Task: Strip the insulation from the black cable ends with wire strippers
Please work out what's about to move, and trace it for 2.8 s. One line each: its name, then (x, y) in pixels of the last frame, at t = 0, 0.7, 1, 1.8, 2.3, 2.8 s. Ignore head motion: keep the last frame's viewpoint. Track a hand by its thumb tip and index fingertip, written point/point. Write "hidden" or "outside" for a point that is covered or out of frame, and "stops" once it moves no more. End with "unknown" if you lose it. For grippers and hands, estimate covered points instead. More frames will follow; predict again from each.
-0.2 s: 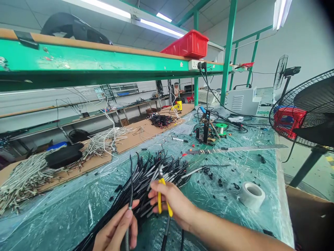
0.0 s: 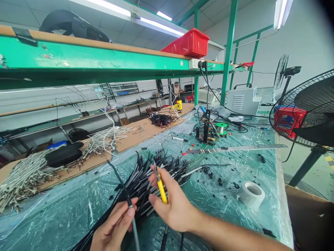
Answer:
yellow-handled wire cutters: (160, 184) (146, 209) (146, 209) (152, 197) (153, 196) (152, 202)
black cable with gray sleeve: (130, 207) (126, 205) (127, 204) (118, 204) (120, 199) (133, 213)
left hand: (134, 211)/(133, 202) (128, 207)/(133, 201) (129, 206)/(133, 201) (96, 197)/(102, 198) (98, 197)/(103, 198) (113, 203)/(115, 201)
right hand: (150, 191)/(151, 175) (140, 236)/(138, 233) (140, 235)/(138, 233) (138, 222)/(143, 215) (138, 216)/(143, 210) (139, 223)/(140, 213)

